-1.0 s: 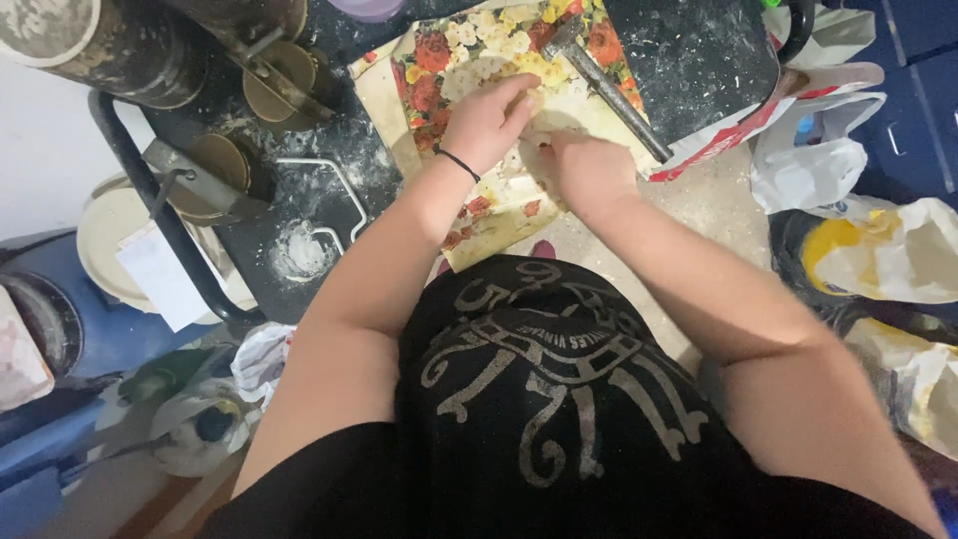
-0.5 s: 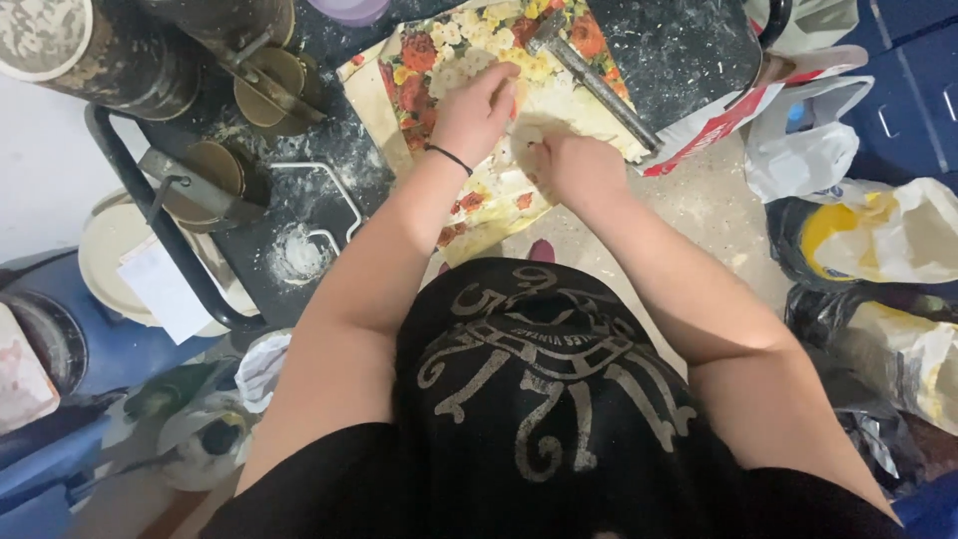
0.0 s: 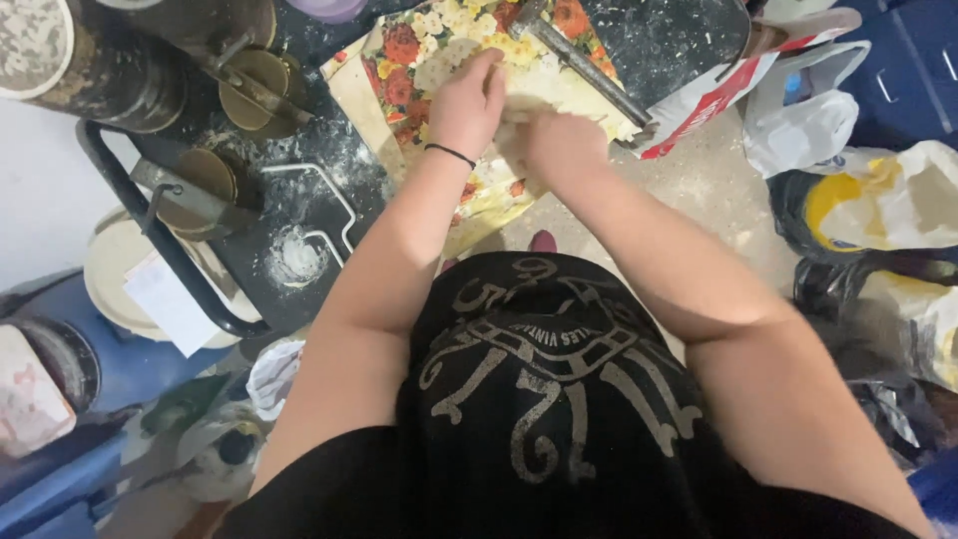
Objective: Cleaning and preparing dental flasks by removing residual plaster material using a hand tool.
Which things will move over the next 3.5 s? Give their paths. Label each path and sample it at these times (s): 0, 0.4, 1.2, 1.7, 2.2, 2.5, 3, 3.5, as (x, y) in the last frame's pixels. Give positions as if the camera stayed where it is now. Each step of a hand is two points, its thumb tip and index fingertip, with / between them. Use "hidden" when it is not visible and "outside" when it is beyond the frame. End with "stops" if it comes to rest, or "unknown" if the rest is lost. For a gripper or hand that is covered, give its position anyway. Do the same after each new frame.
round yellow plaster mould with pink denture: (452, 72) (462, 71) (473, 105) (495, 124) (509, 146) (508, 132) (496, 116) (543, 97)
small metal plaster knife: (522, 127) (508, 145) (538, 112) (584, 88) (536, 148) (537, 132) hidden hidden
left hand: (499, 72)/(500, 55) (491, 72)/(492, 54) (451, 84)/(455, 56) (466, 104)/(470, 67) (493, 118)/(502, 84) (491, 109)/(492, 72) (482, 86)/(474, 59) (531, 78)/(518, 54)
right hand: (544, 162)/(535, 152) (517, 144)/(509, 165) (536, 118)/(528, 137) (568, 126)/(578, 105) (531, 150)/(517, 134) (540, 135)/(534, 133) (878, 24)/(878, 44) (755, 77)/(745, 68)

